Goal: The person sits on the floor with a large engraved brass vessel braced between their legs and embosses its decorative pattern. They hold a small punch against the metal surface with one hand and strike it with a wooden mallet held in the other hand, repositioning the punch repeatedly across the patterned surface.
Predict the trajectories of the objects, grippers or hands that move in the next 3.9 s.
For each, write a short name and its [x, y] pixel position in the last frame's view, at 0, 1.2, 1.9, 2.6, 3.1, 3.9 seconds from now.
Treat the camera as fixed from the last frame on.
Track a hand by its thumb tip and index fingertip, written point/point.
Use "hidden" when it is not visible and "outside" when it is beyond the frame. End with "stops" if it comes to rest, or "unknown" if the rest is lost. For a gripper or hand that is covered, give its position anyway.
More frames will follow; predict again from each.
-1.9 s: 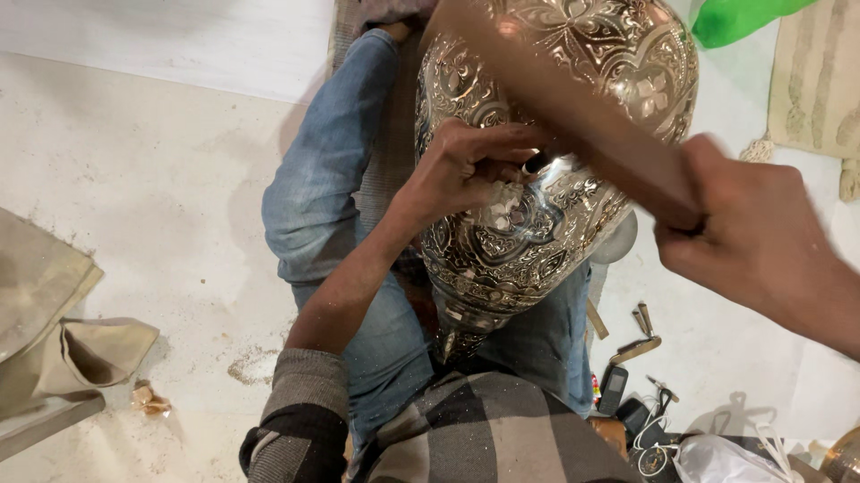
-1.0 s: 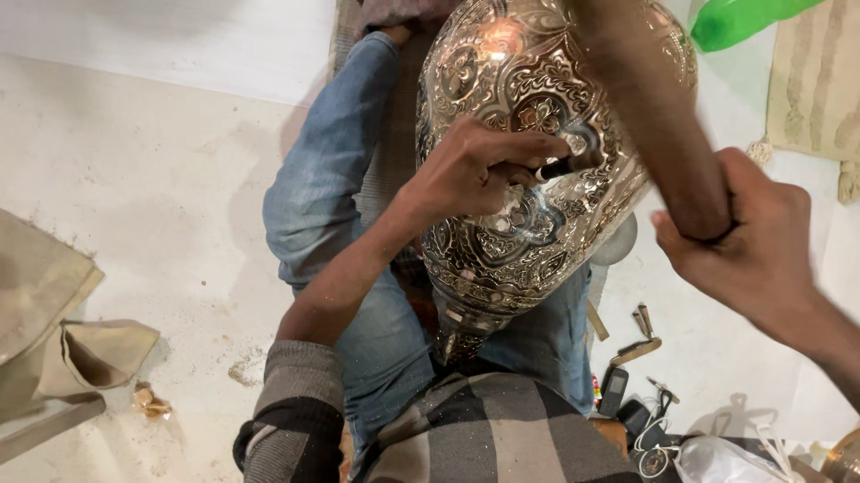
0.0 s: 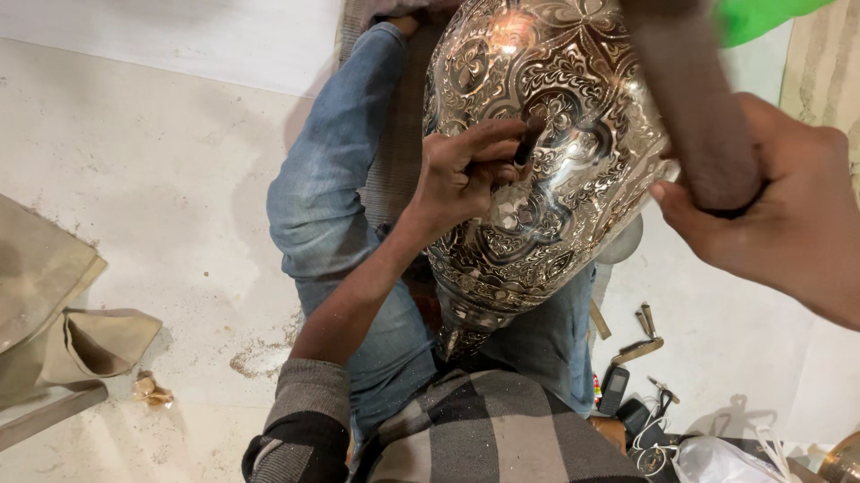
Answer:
wooden mallet stick: [685, 81] [552, 110] [606, 76] [595, 87] [646, 83] [610, 101]
small dark metal punch: [527, 146] [525, 157] [533, 152] [539, 156] [555, 154] [487, 141]
left hand: [493, 158]/[524, 122] [490, 161]/[529, 123] [490, 162]/[532, 134] [498, 170]/[537, 133] [507, 163]/[548, 132] [485, 170]/[482, 121]
right hand: [666, 206]/[688, 156] [651, 201]/[678, 147] [676, 215]/[697, 168] [657, 211]/[674, 157] [654, 205]/[683, 167] [619, 234]/[629, 188]

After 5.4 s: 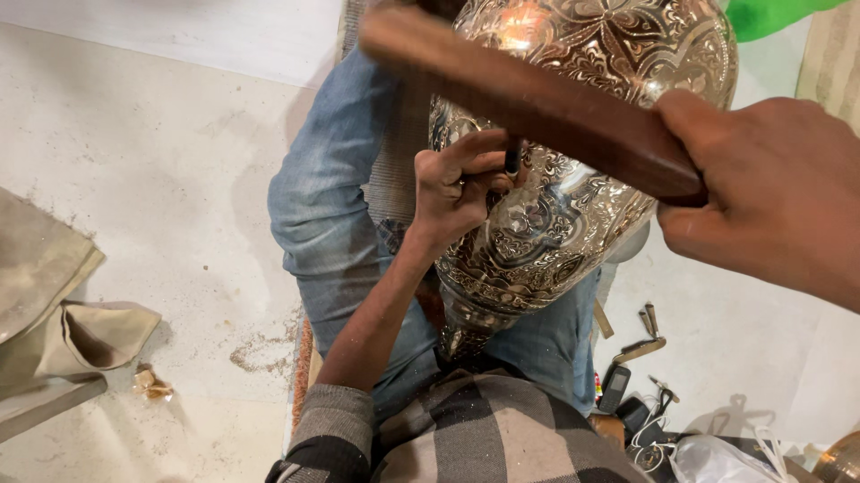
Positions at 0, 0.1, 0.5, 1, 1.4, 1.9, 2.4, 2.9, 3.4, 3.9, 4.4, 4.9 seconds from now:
wooden mallet stick: [537, 107] [533, 108] [534, 83] [531, 91] [551, 113] [676, 72] [581, 87] [504, 122] [449, 140] [400, 118] [429, 140] [457, 145]
small dark metal punch: [512, 158] [512, 158] [516, 153] [519, 157] [525, 160] [539, 153] [457, 133] [447, 177] [453, 187] [449, 183] [457, 187] [462, 190]
left hand: [484, 171]/[512, 131] [479, 171]/[511, 132] [478, 175]/[515, 133] [481, 171]/[515, 130] [490, 168]/[525, 135] [495, 166]/[535, 131] [480, 173]/[464, 125] [464, 198]/[448, 163] [467, 199]/[436, 165] [471, 199]/[442, 163] [469, 200]/[441, 171] [468, 199]/[456, 164]
right hand: [670, 208]/[685, 154] [671, 209]/[682, 159] [666, 207]/[680, 155] [664, 207]/[681, 158] [670, 206]/[687, 157] [659, 193]/[680, 143] [625, 210]/[644, 163] [651, 197]/[633, 155] [547, 147]/[552, 113] [525, 149]/[538, 114] [543, 155]/[560, 125] [540, 151]/[555, 113]

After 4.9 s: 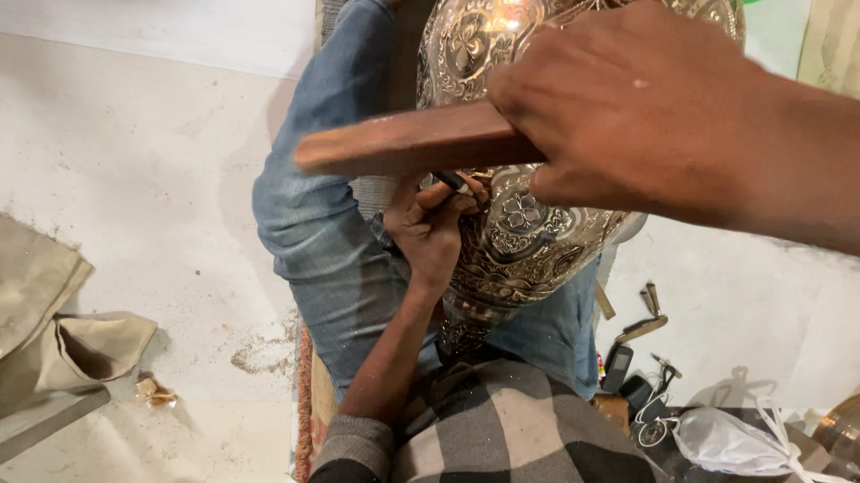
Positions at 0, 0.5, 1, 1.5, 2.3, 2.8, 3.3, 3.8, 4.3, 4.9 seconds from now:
wooden mallet stick: [443, 138] [450, 129] [410, 95] [394, 81] [363, 69] [430, 116] [419, 105] [442, 121] [429, 86] [481, 114]
small dark metal punch: [453, 181] [453, 177] [453, 160] [453, 157] [452, 162] [461, 170] [458, 164] [468, 172] [464, 161] [481, 160]
left hand: [460, 190]/[445, 155] [461, 187]/[443, 147] [463, 182]/[447, 143] [463, 177]/[451, 139] [462, 178]/[453, 140] [462, 182]/[451, 143] [458, 190]/[455, 151] [454, 189]/[459, 149] [455, 188]/[469, 144] [466, 170]/[481, 133]
right hand: [532, 141]/[547, 99] [566, 146]/[580, 102] [543, 131]/[548, 76] [551, 149]/[533, 95] [545, 146]/[538, 80] [533, 153]/[536, 74] [573, 163]/[566, 102] [592, 167]/[589, 101] [628, 178]/[624, 121] [636, 169]/[618, 114]

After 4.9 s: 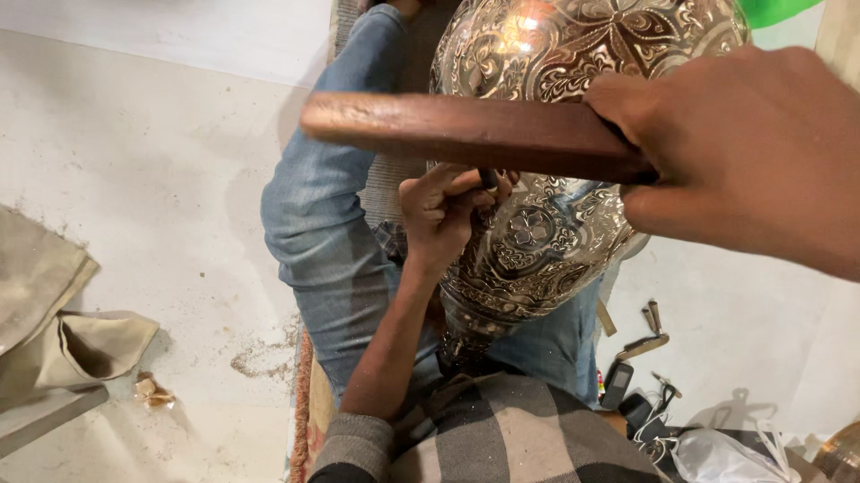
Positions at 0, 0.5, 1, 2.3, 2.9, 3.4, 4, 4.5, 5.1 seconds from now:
wooden mallet stick: [490, 134] [455, 70] [488, 83] [509, 101] [518, 107] [530, 140] [526, 119] [568, 80] [706, 194]
small dark metal punch: [488, 177] [478, 164] [437, 167] [499, 168] [503, 170] [505, 179] [507, 174] [505, 161] [545, 177]
left hand: [473, 186]/[489, 151] [476, 188]/[482, 149] [473, 194]/[456, 160] [483, 186]/[499, 148] [478, 186]/[503, 148] [474, 185]/[505, 149] [477, 183]/[507, 150] [492, 185]/[504, 146] [522, 206]/[541, 158]
right hand: [642, 195]/[626, 139] [629, 168]/[624, 111] [616, 204]/[621, 156] [652, 216]/[660, 158] [650, 222]/[663, 169] [646, 212]/[661, 164] [664, 218]/[674, 171] [648, 200]/[659, 144] [596, 293]/[609, 281]

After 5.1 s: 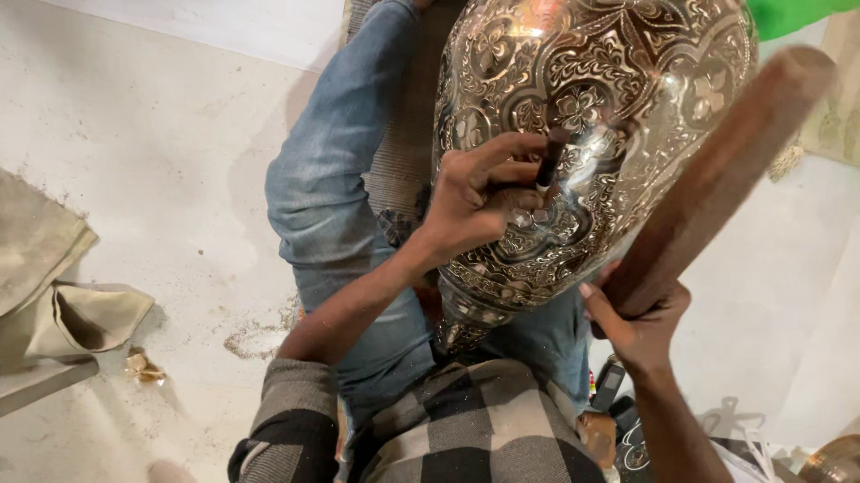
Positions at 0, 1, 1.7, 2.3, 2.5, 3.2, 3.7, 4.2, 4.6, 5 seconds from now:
wooden mallet stick: [705, 188] [579, 172] [620, 115] [612, 116] [603, 119] [601, 168] [604, 175] [610, 156] [610, 138] [672, 87]
small dark metal punch: [550, 161] [534, 201] [547, 190] [547, 191] [549, 191] [546, 199] [548, 200] [546, 190] [534, 164] [548, 163]
left hand: [526, 190]/[546, 141] [495, 194]/[542, 162] [494, 195]/[546, 160] [494, 194]/[545, 166] [492, 195]/[545, 166] [500, 196]/[553, 176] [502, 196]/[558, 179] [500, 195]/[554, 164] [518, 176]/[547, 139] [511, 168]/[550, 136]
right hand: [594, 284]/[607, 273] [683, 280]/[706, 231] [681, 269]/[697, 227] [682, 262]/[693, 218] [685, 262]/[695, 218] [677, 265]/[688, 231] [684, 272]/[697, 237] [707, 251]/[720, 216] [672, 257]/[680, 216] [686, 230]/[713, 203]

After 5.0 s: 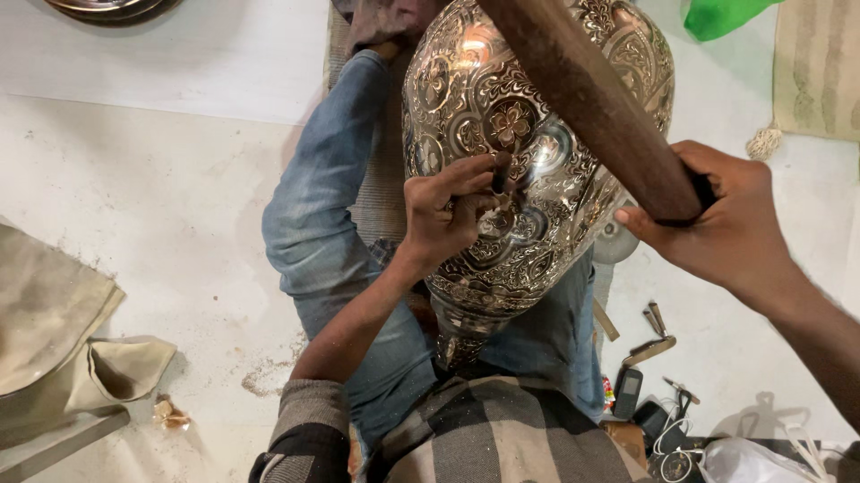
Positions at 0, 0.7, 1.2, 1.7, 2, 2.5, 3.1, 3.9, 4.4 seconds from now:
wooden mallet stick: [591, 97] [537, 144] [547, 113] [519, 150] [519, 125] [546, 87] [528, 92] [524, 119] [668, 255]
small dark metal punch: [500, 176] [505, 185] [507, 172] [502, 188] [504, 176] [508, 174] [513, 176] [513, 183] [270, 230]
left hand: [471, 185]/[495, 152] [471, 191]/[494, 154] [474, 183]/[502, 147] [466, 192]/[498, 157] [467, 189]/[498, 150] [466, 190]/[502, 153] [473, 184]/[505, 152] [472, 191]/[504, 158] [292, 243]/[271, 215]
right hand: [631, 218]/[649, 191] [654, 221]/[657, 176] [643, 212]/[645, 173] [644, 212]/[642, 171] [643, 204]/[642, 163] [642, 209]/[648, 171] [633, 205]/[644, 162] [636, 209]/[649, 174] [573, 300]/[584, 296]

